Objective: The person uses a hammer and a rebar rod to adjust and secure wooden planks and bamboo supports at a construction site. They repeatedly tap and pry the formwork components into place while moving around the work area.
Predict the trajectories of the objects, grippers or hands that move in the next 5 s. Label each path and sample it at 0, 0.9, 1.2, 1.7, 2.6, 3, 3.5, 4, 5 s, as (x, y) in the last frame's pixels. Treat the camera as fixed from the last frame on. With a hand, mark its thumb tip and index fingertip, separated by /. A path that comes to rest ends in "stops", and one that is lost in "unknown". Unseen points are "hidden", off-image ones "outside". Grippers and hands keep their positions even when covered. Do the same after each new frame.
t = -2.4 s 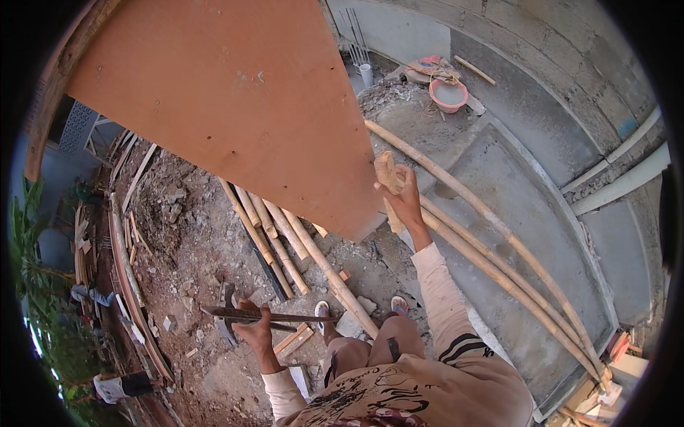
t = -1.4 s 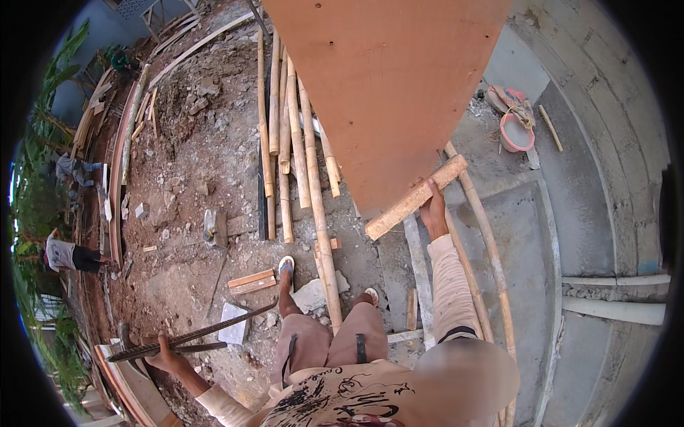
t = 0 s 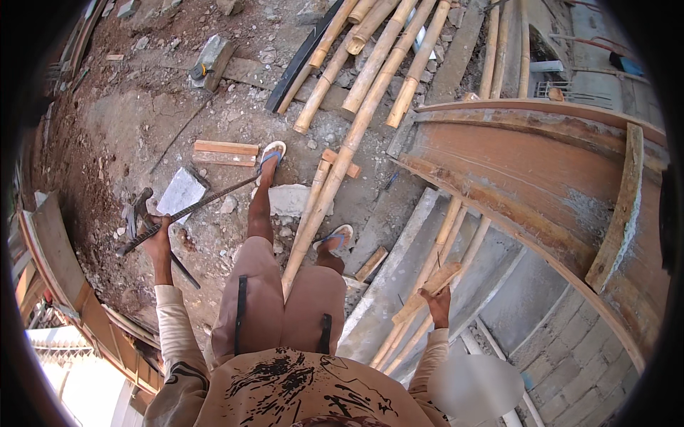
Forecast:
claw hammer with metal handle: (160, 241) (191, 137) (189, 151) (149, 175) (168, 179) (206, 178) (238, 179) (320, 182) hidden
rebar pry rod: (190, 209) (192, 127) (190, 126) (148, 108) (168, 92) (168, 92) (168, 92) hidden hidden
short pale wooden block: (426, 292) (303, 126) (289, 130) (205, 161) (198, 156) stops
left hand: (166, 215)/(162, 221) (201, 132)/(194, 134) (199, 127)/(193, 133) (156, 165)/(155, 168) (162, 159)/(164, 160) (210, 160)/(211, 161) (270, 133)/(272, 139) (338, 117)/(340, 130) unknown
right hand: (420, 292)/(435, 277) (296, 119)/(310, 110) (287, 116)/(302, 113) (205, 170)/(208, 151) (311, 164)/(317, 164) (265, 179)/(270, 183) (275, 167)/(276, 173) (331, 137)/(313, 154) (356, 272)/(359, 271)

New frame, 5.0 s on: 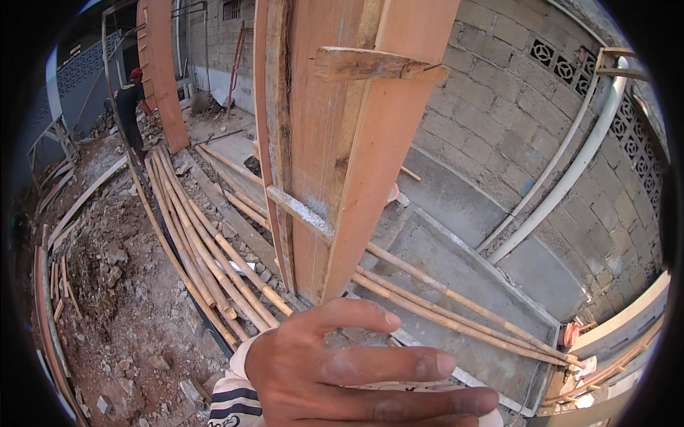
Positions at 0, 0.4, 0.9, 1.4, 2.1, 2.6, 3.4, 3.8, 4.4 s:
claw hammer with metal handle: hidden hidden (292, 261) (315, 310) (359, 328) (346, 334) (358, 324) (400, 295) (371, 3)
left hand: outside/(456, 387) (278, 85)/(272, 73) (354, 72)/(318, 75) (367, 77)/(333, 80) (362, 69)/(328, 61) (355, 60)/(332, 68) (335, 105)/(319, 91) (356, 182)/(328, 153) (377, 183)/(350, 150)
right hand: (373, 369)/(378, 367) (345, 326)/(349, 321) (300, 275)/(306, 279) (324, 322)/(326, 322) (366, 333)/(371, 333) (352, 341)/(356, 340) (360, 342)/(364, 333) (413, 317)/(426, 308) outside

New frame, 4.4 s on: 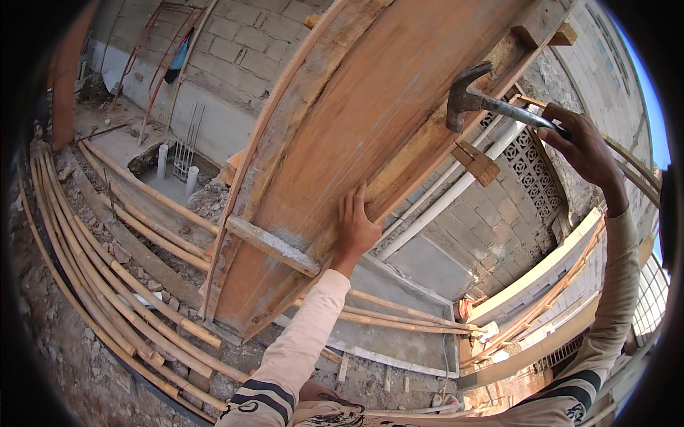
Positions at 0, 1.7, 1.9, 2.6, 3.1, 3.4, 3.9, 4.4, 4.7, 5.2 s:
claw hammer with metal handle: (508, 110) hidden (489, 81) (395, 9) (479, 33) (515, 50) (503, 213) (428, 239) (404, 264) (401, 278)
left hand: (380, 214)/(364, 182) (386, 222)/(373, 186) (377, 217)/(364, 183) (383, 219)/(370, 182) (382, 223)/(371, 186) (378, 222)/(369, 186) (370, 219)/(359, 183) (426, 207)/(410, 169) (461, 148)/(451, 131) (468, 135)/(441, 139)

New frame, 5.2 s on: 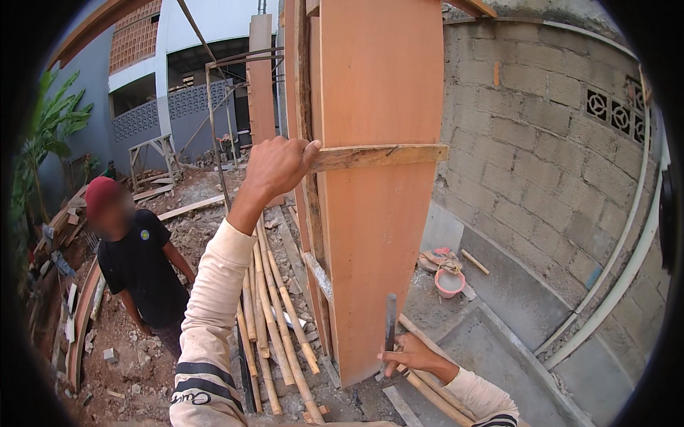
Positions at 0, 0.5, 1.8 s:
claw hammer with metal handle: (390, 339) (423, 253) (398, 155)
right hand: (382, 352)/(384, 354) (464, 229)/(427, 242) (471, 117)/(418, 129)

